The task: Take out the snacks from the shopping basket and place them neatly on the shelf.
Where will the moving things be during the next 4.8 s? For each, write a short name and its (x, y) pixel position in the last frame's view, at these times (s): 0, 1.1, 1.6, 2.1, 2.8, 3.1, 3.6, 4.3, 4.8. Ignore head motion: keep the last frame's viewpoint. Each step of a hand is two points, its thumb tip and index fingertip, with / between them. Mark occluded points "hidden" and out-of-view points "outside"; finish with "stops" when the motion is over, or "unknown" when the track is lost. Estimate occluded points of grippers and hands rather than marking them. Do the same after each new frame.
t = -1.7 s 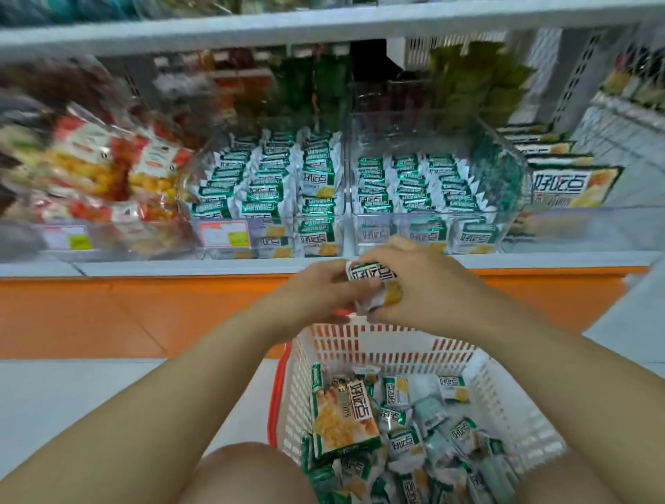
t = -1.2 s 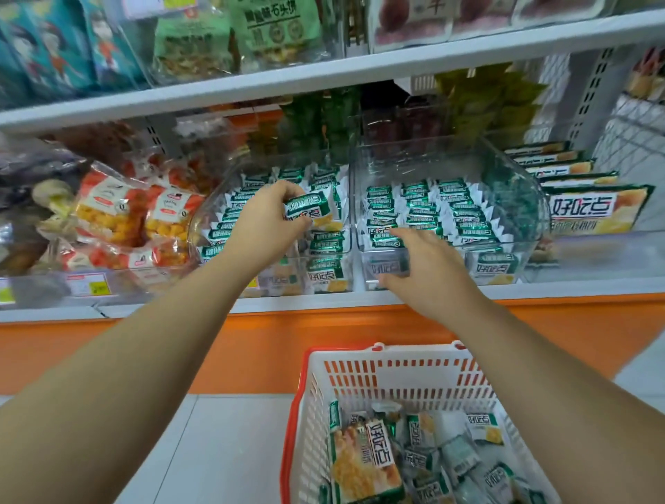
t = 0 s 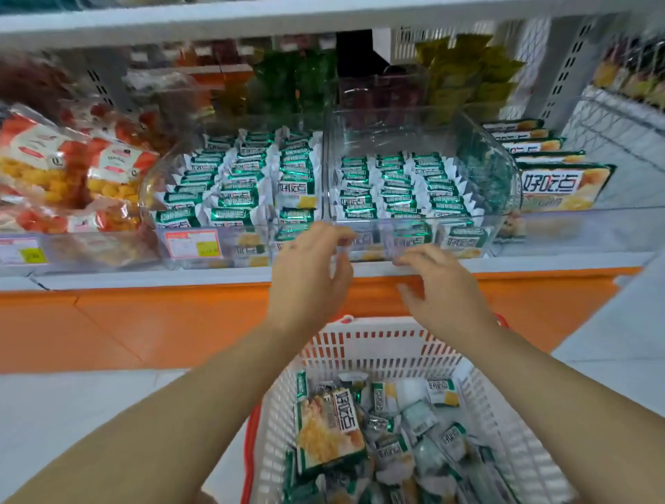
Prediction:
small green-white biscuit packet: hidden hidden (405, 378) (376, 311) (298, 224) (290, 186) (297, 201) stops
left hand: (342, 251)/(353, 237) (359, 429)/(354, 409) (373, 374)/(374, 354) (373, 307)/(372, 272) (300, 217)/(299, 190) (290, 182)/(284, 157) (297, 196)/(295, 176) (348, 327)/(357, 304) (371, 435)/(359, 403)
right hand: (398, 279)/(391, 256) (471, 456)/(467, 456) (398, 366)/(391, 366) (365, 293)/(363, 286) (318, 222)/(311, 180) (335, 240)/(341, 207) (343, 236)/(342, 205) (441, 368)/(433, 359) (459, 476)/(452, 444)

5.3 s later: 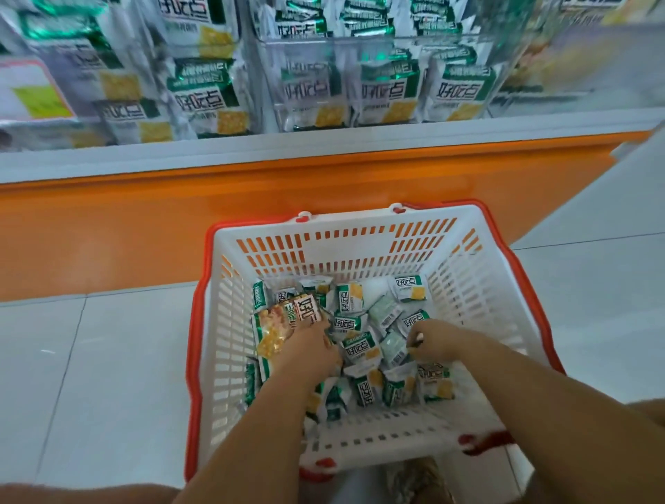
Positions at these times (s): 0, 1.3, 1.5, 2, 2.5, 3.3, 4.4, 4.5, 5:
small green-white biscuit packet: hidden (216, 66) (183, 51) outside (200, 17) (183, 24) stops
small green-white biscuit packet: (359, 348) (359, 348) (359, 348) (359, 348) (359, 348) (359, 348) (341, 296) (338, 279) (225, 170)
left hand: (330, 343)/(328, 318) (184, 51)/outside (160, 44)/outside outside (193, 13)/outside (293, 239)/(305, 226) (315, 261)/(319, 236) (328, 237)/(329, 207) (222, 164)/(237, 97)
right hand: (413, 347)/(410, 347) (228, 80)/(212, 16) (196, 61)/outside outside (292, 42)/outside (401, 284)/(396, 274) (343, 289)/(338, 268) (339, 270)/(333, 245) (228, 156)/(215, 113)

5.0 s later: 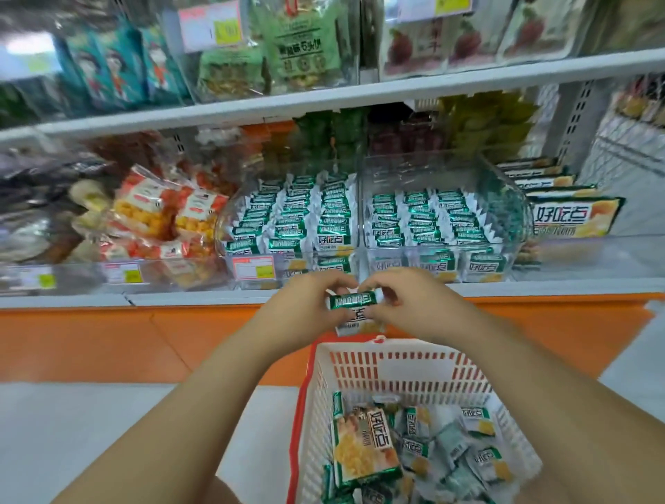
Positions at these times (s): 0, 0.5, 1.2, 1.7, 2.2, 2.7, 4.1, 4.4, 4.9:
small green-white biscuit packet: (354, 311) (328, 227) (338, 244) (337, 247) (335, 249) stops
small green-white biscuit packet: (416, 453) (416, 453) (416, 453) (416, 453) (416, 453) (416, 453) (430, 391) (413, 317) (398, 177)
left hand: (354, 308)/(361, 281) (324, 221)/(327, 203) (328, 242)/(333, 230) (355, 262)/(342, 233) (362, 263)/(348, 224) (372, 371)/(378, 354) (387, 412)/(379, 413) (360, 276)/(366, 282) (366, 186)/(359, 170)
right hand: (356, 305)/(350, 285) (381, 261)/(371, 240) (387, 267)/(377, 253) (385, 271)/(374, 257) (384, 277)/(373, 263) (430, 379)/(425, 363) (427, 402)/(444, 397) (408, 322)/(413, 301) (401, 177)/(400, 159)

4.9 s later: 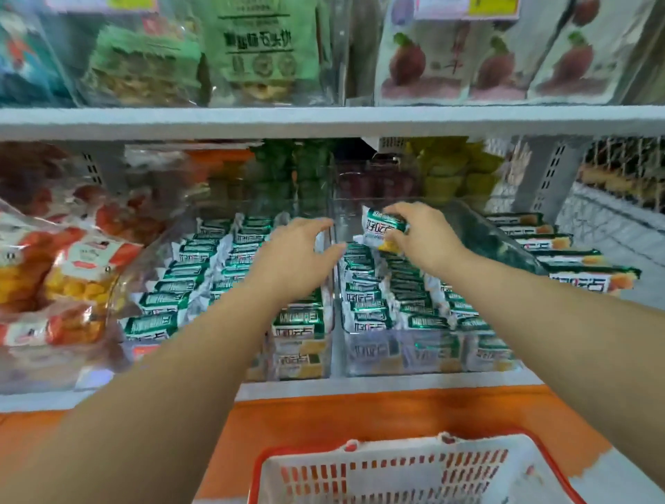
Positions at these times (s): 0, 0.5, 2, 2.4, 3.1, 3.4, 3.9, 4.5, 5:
small green-white biscuit packet: (381, 230) (353, 231) hidden hidden (355, 231) (355, 231) (355, 231) hidden hidden
small green-white biscuit packet: outside outside outside outside outside (458, 487) (389, 253) (355, 237) (358, 245)
left hand: (344, 241)/(333, 218) (340, 240)/(344, 223) outside outside outside/(390, 454) (459, 474)/(455, 424) (333, 297)/(321, 265) (335, 313)/(327, 275) (370, 363)/(381, 338)
right hand: (385, 229)/(383, 207) (364, 221)/(365, 216) outside outside outside/(423, 501) (431, 443)/(436, 430) (394, 261)/(408, 246) (369, 243)/(363, 220) (413, 325)/(399, 310)

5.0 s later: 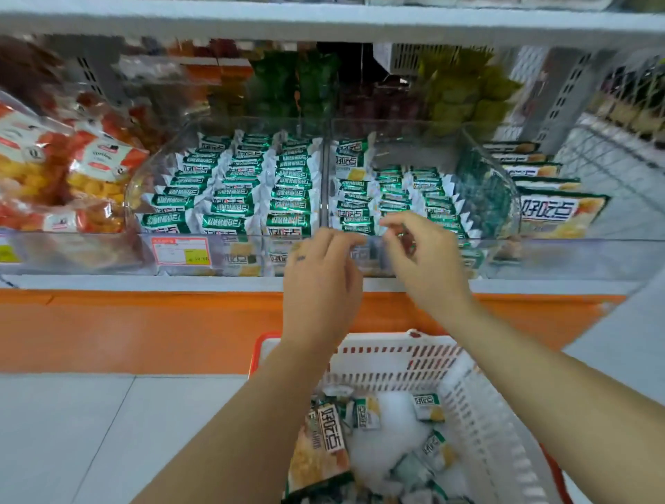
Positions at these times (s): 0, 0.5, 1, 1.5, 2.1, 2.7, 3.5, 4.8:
small green-white biscuit packet: (427, 407) (427, 407) (422, 408) (397, 397) (382, 313) (357, 168) stops
small green-white biscuit packet: (436, 451) (436, 451) (436, 451) (436, 451) (436, 451) (436, 451) (436, 451) (424, 437)
left hand: (346, 256)/(358, 238) (331, 415)/(331, 393) (338, 430)/(322, 411) (339, 423)/(332, 407) (381, 312)/(373, 278) (301, 226)/(298, 178) (307, 240)/(319, 217) (343, 445)/(336, 418)
right hand: (387, 229)/(376, 217) (435, 415)/(434, 406) (415, 416)/(428, 388) (403, 413)/(397, 388) (377, 336)/(372, 284) (378, 165)/(378, 157) (375, 186)/(370, 148) (418, 434)/(418, 419)

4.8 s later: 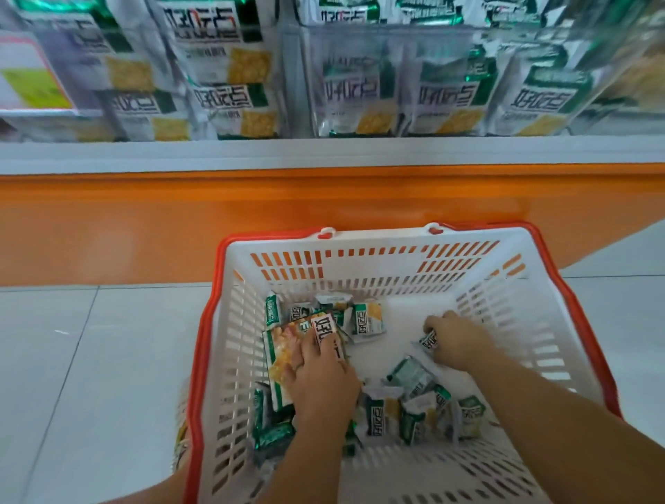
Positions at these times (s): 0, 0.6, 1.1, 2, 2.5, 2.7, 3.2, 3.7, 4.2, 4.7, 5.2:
small green-white biscuit packet: (430, 342) (402, 208) outside outside outside outside outside outside outside hidden hidden
small green-white biscuit packet: (419, 419) (419, 419) (419, 419) (419, 419) (419, 419) (419, 419) (416, 405) (431, 300) outside outside outside
left hand: (339, 357)/(330, 328) (420, 226)/(416, 227) outside (280, 65)/outside (353, 347)/(351, 298) (351, 366)/(341, 320) (355, 381)/(339, 333) (408, 280)/(392, 244) outside (315, 67)/outside (283, 15)/outside
right hand: (425, 340)/(425, 324) (375, 246)/(381, 177) outside outside (445, 357)/(440, 330) (428, 396)/(418, 371) (422, 400)/(430, 395) (417, 278)/(446, 253) outside outside outside

